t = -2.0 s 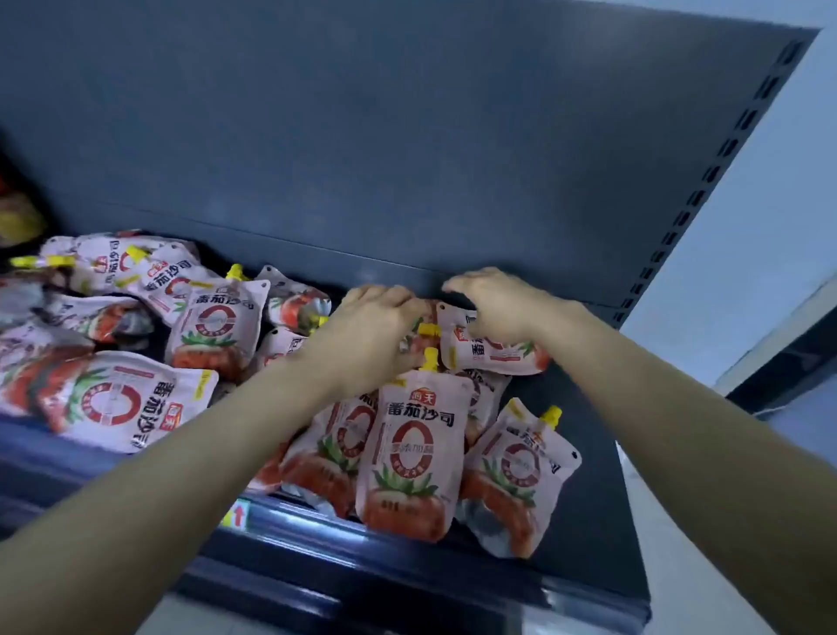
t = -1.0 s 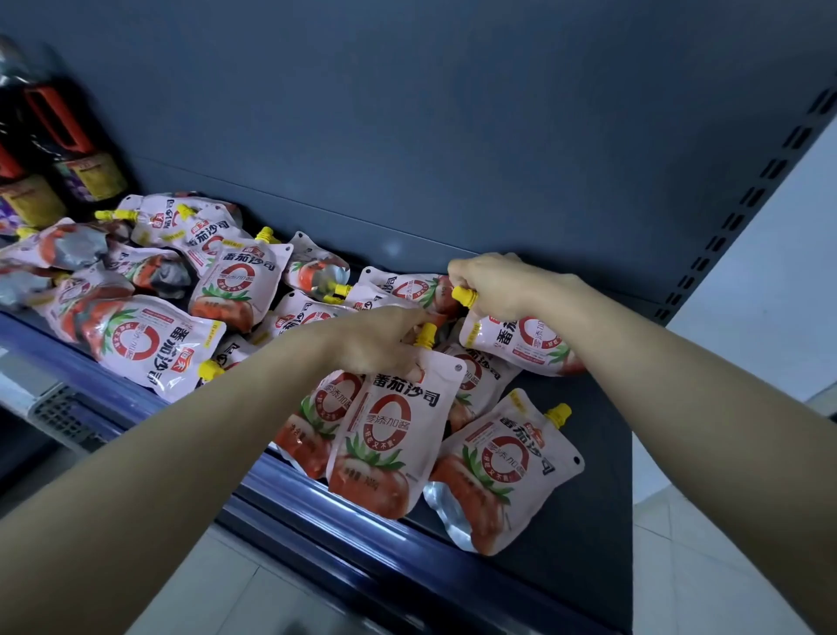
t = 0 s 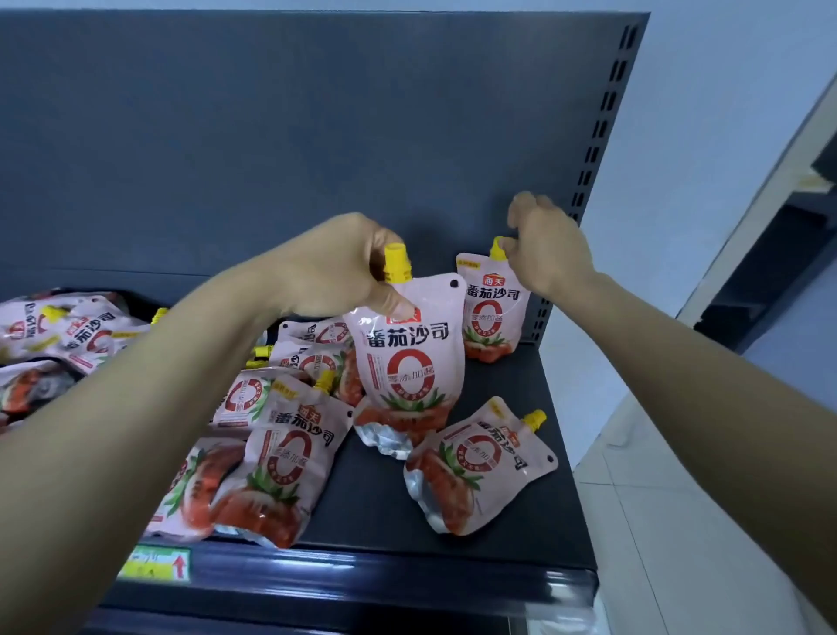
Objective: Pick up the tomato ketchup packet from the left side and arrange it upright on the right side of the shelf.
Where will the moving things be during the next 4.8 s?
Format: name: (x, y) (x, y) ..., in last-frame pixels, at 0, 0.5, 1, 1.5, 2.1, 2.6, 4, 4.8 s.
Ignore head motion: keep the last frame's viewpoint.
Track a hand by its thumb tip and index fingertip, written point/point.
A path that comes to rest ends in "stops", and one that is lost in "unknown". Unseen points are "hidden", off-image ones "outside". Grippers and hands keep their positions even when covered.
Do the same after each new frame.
pink ketchup pouch with yellow cap: (408, 360) (415, 379) (399, 391) (403, 385) (427, 388) (483, 414) (330, 464) (354, 454)
pink ketchup pouch with yellow cap: (475, 465) (475, 465) (476, 463) (475, 459) (509, 342) (510, 318) (480, 299) (480, 299)
pink ketchup pouch with yellow cap: (386, 437) (386, 437) (386, 437) (386, 437) (386, 437) (386, 437) (407, 416) (402, 386)
left hand: (413, 310)/(390, 294) (426, 335)/(400, 319) (405, 350)/(377, 335) (409, 342)/(385, 329) (434, 344)/(406, 326) (493, 379)/(472, 366) (321, 419)/(294, 411) (358, 414)/(337, 399)
right hand: (506, 237)/(516, 221) (509, 423)/(526, 409) (511, 453)/(526, 412) (540, 426)/(534, 417) (509, 291)/(501, 276) (532, 310)/(519, 297) (380, 397)/(422, 377) (438, 331)/(438, 322)

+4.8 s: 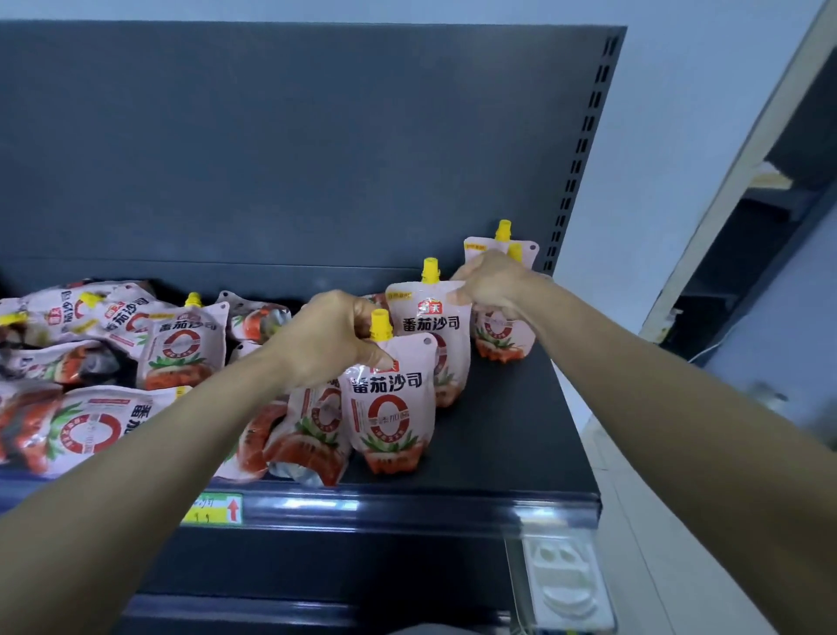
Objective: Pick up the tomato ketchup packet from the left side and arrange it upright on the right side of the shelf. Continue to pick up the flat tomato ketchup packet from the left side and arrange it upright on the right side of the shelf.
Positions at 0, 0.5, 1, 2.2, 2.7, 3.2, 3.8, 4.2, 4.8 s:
pink ketchup pouch with yellow cap: (388, 402) (474, 391) (504, 379) (499, 399) stops
pink ketchup pouch with yellow cap: (434, 334) (507, 320) (520, 305) (482, 312) stops
pink ketchup pouch with yellow cap: (314, 432) (314, 432) (314, 432) (314, 432) (314, 432) (314, 432) (305, 403) (301, 403) (333, 374)
pink ketchup pouch with yellow cap: (348, 339) (348, 339) (348, 339) (348, 339) (348, 339) (348, 339) (357, 341) (358, 338) (393, 318)
left hand: (394, 363)/(375, 351) (485, 361)/(465, 352) (510, 342)/(495, 339) (424, 252)/(410, 233) (259, 237)/(245, 185) (289, 322)/(289, 290) (326, 365)/(329, 346) (304, 362)/(301, 362) (328, 339)/(334, 333)
right hand: (455, 299)/(456, 289) (531, 297)/(519, 287) (530, 294)/(522, 284) (454, 216)/(446, 195) (305, 212)/(301, 158) (315, 291)/(310, 261) (317, 336)/(302, 327) (327, 319)/(332, 307) (403, 284)/(401, 272)

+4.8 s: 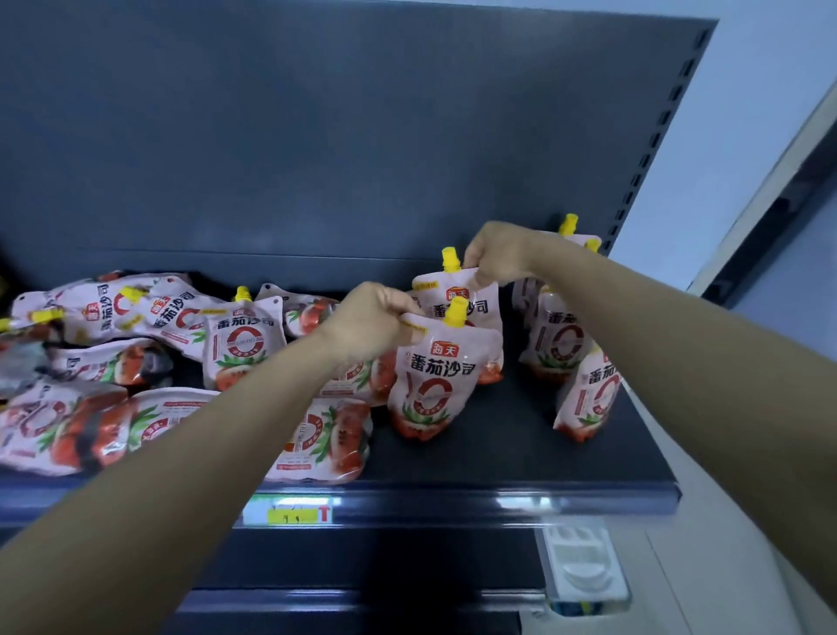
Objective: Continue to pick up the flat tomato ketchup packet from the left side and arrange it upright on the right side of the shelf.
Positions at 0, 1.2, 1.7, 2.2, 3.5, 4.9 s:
pink ketchup pouch with yellow cap: (438, 376) (460, 390) stops
pink ketchup pouch with yellow cap: (403, 310) (403, 310) (403, 310) (403, 310) (438, 281) (474, 250)
pink ketchup pouch with yellow cap: (353, 377) (353, 377) (353, 377) (349, 370) (374, 345) (491, 282)
left hand: (420, 339)/(430, 333) (375, 288)/(393, 279) (317, 341)/(323, 319) (315, 388)/(294, 332) (345, 326)/(331, 307) (459, 282)/(467, 290)
right hand: (479, 280)/(471, 267) (464, 244)/(461, 249) (385, 298)/(355, 284) (379, 329)/(330, 294) (442, 241)/(437, 249) (500, 234)/(496, 233)

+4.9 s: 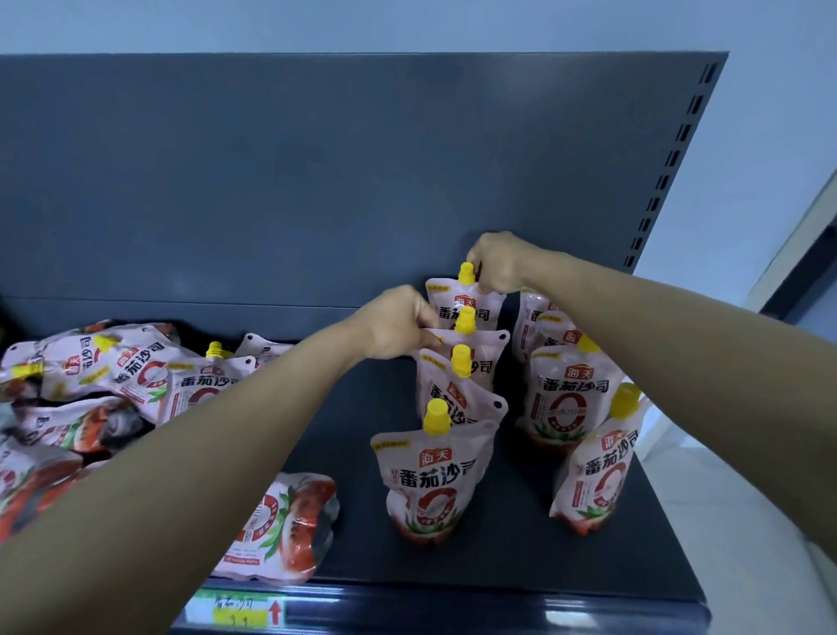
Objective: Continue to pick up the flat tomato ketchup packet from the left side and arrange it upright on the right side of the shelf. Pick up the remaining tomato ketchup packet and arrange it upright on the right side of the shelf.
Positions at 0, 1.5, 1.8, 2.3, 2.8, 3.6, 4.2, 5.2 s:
pink ketchup pouch with yellow cap: (464, 301) hidden (403, 333) stops
pink ketchup pouch with yellow cap: (467, 351) hidden hidden (448, 355) stops
pink ketchup pouch with yellow cap: (168, 514) (168, 514) (168, 514) (168, 514) (183, 508) (53, 515) (123, 493) (265, 514)
pink ketchup pouch with yellow cap: (277, 526) (277, 526) (277, 526) (277, 526) (276, 522) (262, 516) (278, 425) (300, 421)
left hand: (440, 343)/(446, 355) (46, 456)/(38, 431) (47, 488)/(46, 453) (160, 521)/(198, 447) (190, 519)/(240, 440) (60, 492)/(42, 489) (110, 454)/(63, 463) (246, 476)/(226, 479)
right hand: (490, 285)/(487, 284) (181, 358)/(170, 346) (168, 420)/(165, 399) (247, 496)/(270, 459) (270, 519)/(292, 469) (216, 528)/(233, 484) (286, 415)/(307, 384) (307, 417)/(304, 403)

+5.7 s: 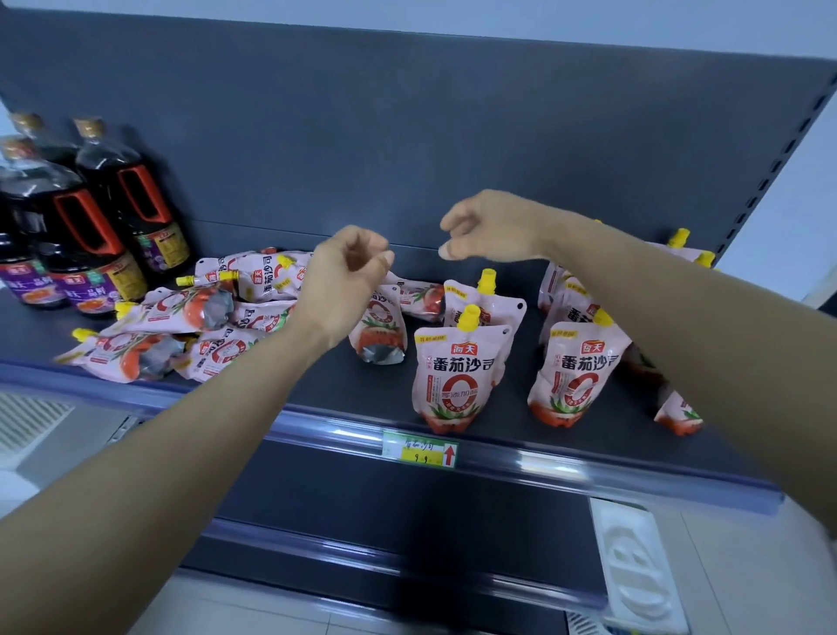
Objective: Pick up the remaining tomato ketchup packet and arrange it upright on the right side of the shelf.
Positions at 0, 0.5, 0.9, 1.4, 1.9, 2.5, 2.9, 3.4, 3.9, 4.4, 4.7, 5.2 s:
pink ketchup pouch with yellow cap: (379, 323) (379, 323) (376, 320) (371, 329) (362, 337) (372, 330) (407, 298) (481, 277) (489, 282) (484, 288) stops
pink ketchup pouch with yellow cap: (417, 297) (417, 297) (417, 297) (423, 298) (416, 299) (436, 291) (465, 271) (486, 243) (487, 246) (480, 263) stops
left hand: (388, 251)/(388, 246) (385, 261)/(364, 235) (370, 304)/(351, 265) (372, 307)/(350, 277) (348, 309)/(329, 291) (359, 297)/(348, 280) (398, 270)/(398, 265) (471, 267)/(474, 262) (479, 273)/(485, 267) (428, 200)/(435, 191) (364, 157)/(364, 129) (241, 129)/(219, 63)
right hand: (438, 249)/(440, 227) (423, 248)/(410, 217) (415, 285)/(381, 256) (412, 313)/(378, 293) (408, 314)/(366, 284) (397, 275)/(415, 261) (464, 242)/(469, 236) (498, 238)/(502, 237) (507, 221)/(502, 220) (464, 184)/(467, 167) (410, 140)/(405, 92) (288, 110)/(282, 46)

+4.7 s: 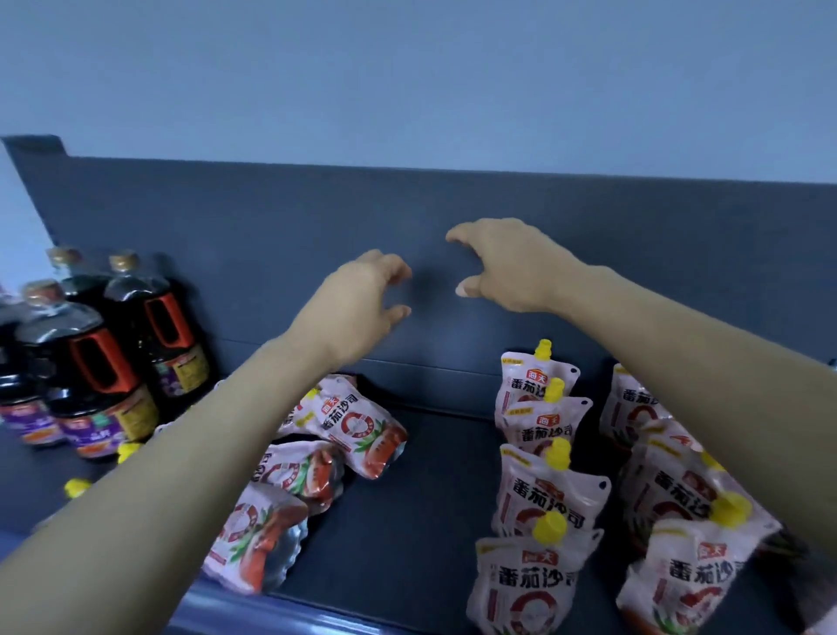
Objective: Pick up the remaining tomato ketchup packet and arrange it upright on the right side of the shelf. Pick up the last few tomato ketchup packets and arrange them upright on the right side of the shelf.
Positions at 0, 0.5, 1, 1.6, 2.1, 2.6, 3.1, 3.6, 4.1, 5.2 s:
pink ketchup pouch with yellow cap: (199, 455) (199, 455) (199, 455) (208, 453) (202, 454) (214, 429) (326, 393) (400, 427) (417, 428) (411, 437)
pink ketchup pouch with yellow cap: (353, 424) (353, 424) (353, 424) (353, 427) (348, 427) (353, 418) (406, 392) (432, 365) (423, 358) hidden
left hand: (405, 306)/(405, 275) (271, 294)/(254, 228) (233, 381)/(214, 328) (207, 438)/(171, 428) (187, 441)/(148, 481) (192, 407)/(168, 422) (331, 361)/(304, 364) (408, 398)/(395, 398) (425, 404)/(419, 390) (203, 414)/(182, 375)
right hand: (457, 286)/(449, 234) (325, 267)/(321, 203) (297, 361)/(289, 326) (320, 415)/(297, 391) (310, 392)/(300, 384) (335, 370)/(337, 371) (419, 353)/(415, 347) (453, 342)/(438, 330) (446, 325)/(436, 308) (245, 382)/(225, 371)

